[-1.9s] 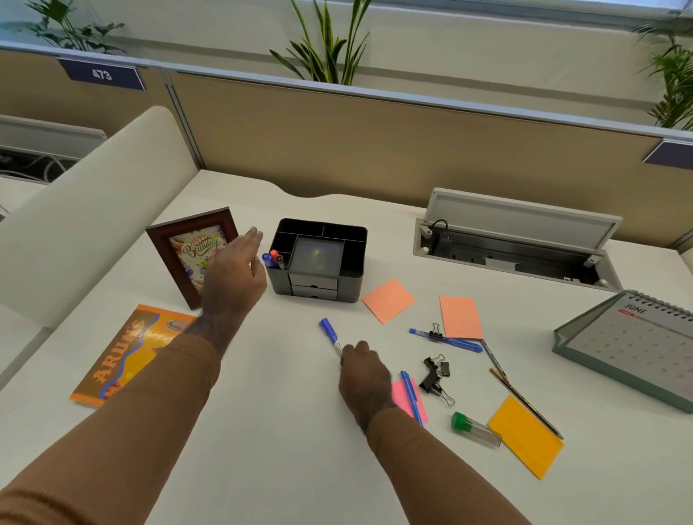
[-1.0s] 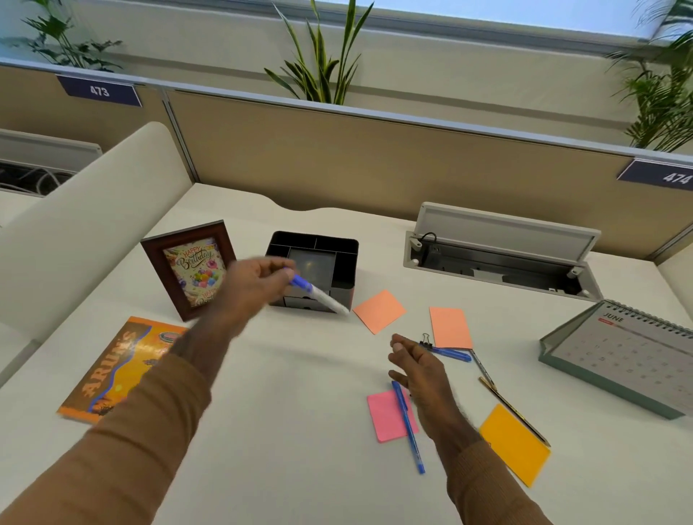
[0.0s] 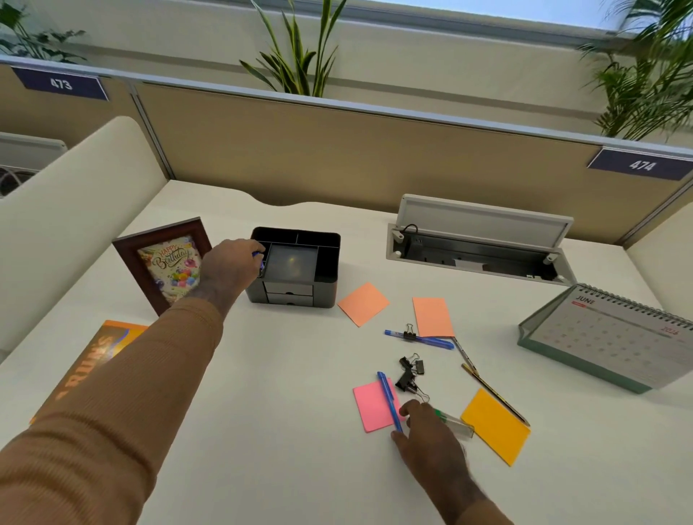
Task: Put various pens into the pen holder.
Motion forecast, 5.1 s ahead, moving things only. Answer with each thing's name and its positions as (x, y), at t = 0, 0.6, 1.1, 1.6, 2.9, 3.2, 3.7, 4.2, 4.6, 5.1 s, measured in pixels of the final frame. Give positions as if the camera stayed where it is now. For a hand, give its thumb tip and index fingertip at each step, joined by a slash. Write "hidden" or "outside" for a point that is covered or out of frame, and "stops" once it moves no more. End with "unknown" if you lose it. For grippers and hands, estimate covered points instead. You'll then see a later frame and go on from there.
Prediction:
blue ballpoint pen: (391, 405) (395, 383) (366, 328) (306, 259) hidden hidden hidden (256, 242) stops
blue ballpoint pen: (420, 339) (420, 339) (420, 339) (420, 339) (420, 342) (428, 347) (464, 337) (436, 332) (404, 317) (246, 230)
left hand: (256, 250)/(259, 245) (275, 253)/(276, 231) (349, 302)/(355, 294) (281, 241)/(286, 240) (253, 240)/(250, 247) (251, 238)/(250, 242) (249, 234)/(247, 230) (388, 338)/(390, 326) (361, 314)/(362, 305) (224, 215)/(227, 210)
right hand: (390, 430)/(397, 409) (411, 400)/(404, 389) (389, 349)/(384, 339) (422, 349)/(418, 341) (447, 350)/(437, 344) (453, 352)/(442, 348) (461, 356)/(452, 342) (414, 337)/(416, 329) (412, 340)/(416, 320) (485, 346)/(483, 333)

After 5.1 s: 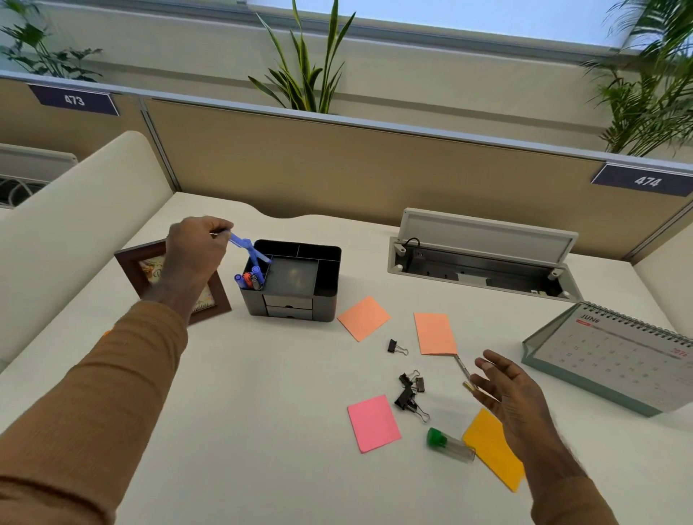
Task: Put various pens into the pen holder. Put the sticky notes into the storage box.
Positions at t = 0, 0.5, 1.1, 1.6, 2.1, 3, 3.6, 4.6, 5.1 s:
blue ballpoint pen: (245, 245) (254, 262) (252, 247) (252, 254) (251, 262) stops
gold and black pencil: (470, 389) (470, 389) (478, 395) (483, 399) (430, 348) (362, 294) (406, 322) (313, 248) (279, 245)
left hand: (225, 229)/(227, 223) (243, 248)/(248, 242) (254, 252)/(260, 246) (255, 250)/(258, 240) (370, 329)/(373, 309) (318, 274)/(324, 267) (358, 329)/(363, 322) (289, 235)/(294, 230) (273, 227)/(274, 230)
right hand: (486, 365)/(484, 351) (502, 379)/(497, 366) (492, 398)/(489, 387) (499, 402)/(489, 392) (436, 367)/(433, 356) (463, 355)/(446, 351) (439, 330)/(434, 321) (478, 378)/(476, 370) (487, 397)/(481, 381)

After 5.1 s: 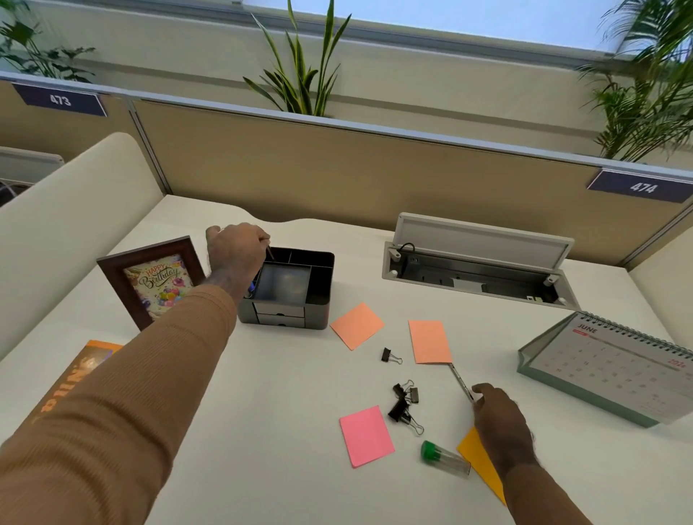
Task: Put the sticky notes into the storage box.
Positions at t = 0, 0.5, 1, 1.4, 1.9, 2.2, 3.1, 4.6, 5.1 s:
gray striped pencil: (462, 384) (459, 379) (503, 367) (508, 377) (440, 367) (408, 344) (268, 250) hidden hidden
yellow sticky note: (480, 460) (480, 460) (480, 460) (480, 460) (480, 460) (482, 456) (486, 450) (404, 382) (323, 242)
left hand: (263, 233)/(265, 236) (272, 248)/(274, 251) (276, 257)/(283, 256) (326, 270)/(334, 250) (388, 347)/(393, 345) (374, 334)/(381, 333) (249, 245)/(260, 248) (404, 349)/(408, 340) (310, 226)/(312, 225)
right hand: (482, 407)/(477, 391) (472, 396)/(468, 387) (501, 398)/(497, 387) (478, 367)/(473, 361) (427, 360)/(422, 361) (442, 353)/(421, 348) (479, 464)/(501, 418) (421, 358)/(427, 337) (388, 450)/(390, 414)

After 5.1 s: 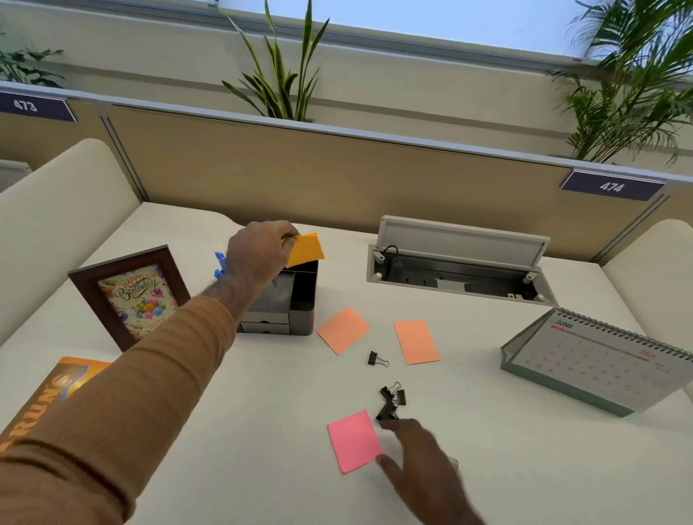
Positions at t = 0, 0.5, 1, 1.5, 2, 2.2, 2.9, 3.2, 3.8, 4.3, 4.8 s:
yellow sticky note: (303, 250) (303, 257) (304, 265) (302, 267) (297, 266) stops
pink sticky note: (355, 441) (347, 445) (347, 446) (345, 447) (344, 446) (345, 435) (344, 373) (316, 276) (308, 266) (308, 270) hidden
orange sticky note: (416, 341) (416, 341) (416, 341) (416, 341) (416, 341) (416, 341) (416, 341) (416, 341) (416, 341) (413, 338) (425, 356)
left hand: (292, 233)/(294, 231) (293, 244)/(297, 245) (292, 261)/(297, 262) (286, 267)/(290, 265) (297, 260)/(305, 250) (318, 311)/(329, 300) (337, 353)/(339, 355) (299, 259)/(308, 257) (297, 264)/(298, 262) (291, 271)/(297, 271) (302, 264)/(310, 260)
right hand: (377, 455)/(377, 419) (361, 459)/(348, 406) (363, 458)/(347, 402) (367, 502)/(362, 448) (361, 492)/(362, 453) (355, 476)/(359, 447) (361, 381)/(358, 366) (391, 371)/(387, 360) (425, 377)/(422, 360) (406, 378)/(409, 350) (424, 378)/(445, 358)

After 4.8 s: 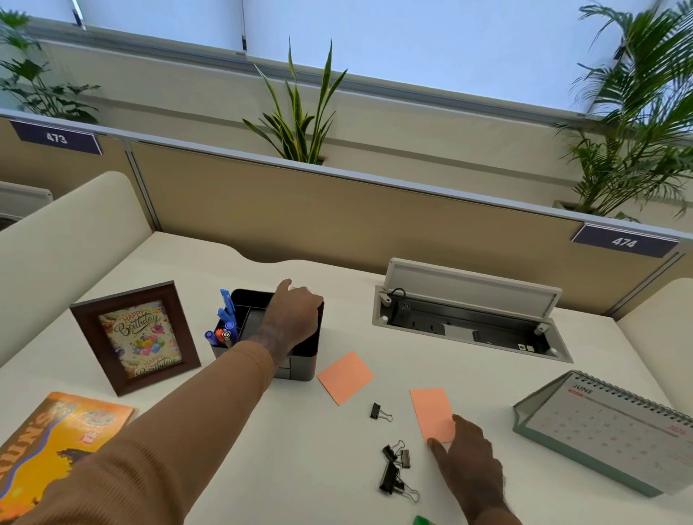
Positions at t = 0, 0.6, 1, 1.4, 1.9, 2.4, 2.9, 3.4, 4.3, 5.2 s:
orange sticky note: (433, 415) (428, 406) (433, 402) (402, 387) (352, 325) (306, 299) (308, 307) (305, 290) (308, 305) (304, 292)
left hand: (308, 306)/(316, 302) (318, 326)/(326, 314) (331, 340)/(344, 326) (390, 363)/(389, 374) (335, 309)/(340, 308) (292, 285)/(297, 284) (288, 300)/(294, 302) (282, 288)/(286, 290) (290, 300)/(295, 301) (295, 294)/(298, 283)
right hand: (430, 439)/(454, 417) (415, 427)/(451, 410) (433, 427)/(440, 417) (404, 410)/(411, 385) (418, 415)/(430, 383) (449, 437)/(447, 409) (461, 450)/(457, 425) (450, 442)/(445, 418) (450, 445)/(445, 422) (449, 449)/(444, 427)

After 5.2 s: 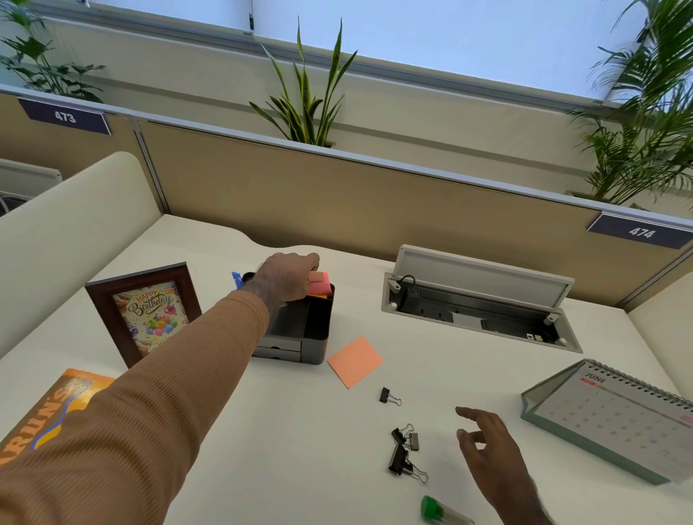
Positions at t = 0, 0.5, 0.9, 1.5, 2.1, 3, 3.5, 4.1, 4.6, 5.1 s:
orange sticky note: (315, 277) (320, 275) (325, 274) (323, 268) (325, 292) hidden hidden hidden hidden hidden
orange sticky note: (355, 362) (355, 362) (355, 362) (355, 362) (355, 362) (352, 361) (349, 361) (349, 360) (354, 367) (321, 265)
left hand: (306, 278)/(309, 267) (300, 281)/(331, 267) (315, 278)/(325, 277) (314, 258)/(336, 249) (312, 287)/(327, 286) (306, 316)/(320, 308) (302, 339)/(317, 330) (309, 343)/(323, 331) (351, 342)/(360, 323) (305, 250)/(313, 251)
right hand: (458, 433)/(455, 412) (459, 438)/(453, 416) (460, 437)/(454, 417) (460, 435)/(454, 415) (468, 440)/(462, 419) (348, 382)/(372, 347) (346, 380)/(377, 346) (350, 372)/(365, 354) (363, 352)/(368, 326) (442, 385)/(441, 370)

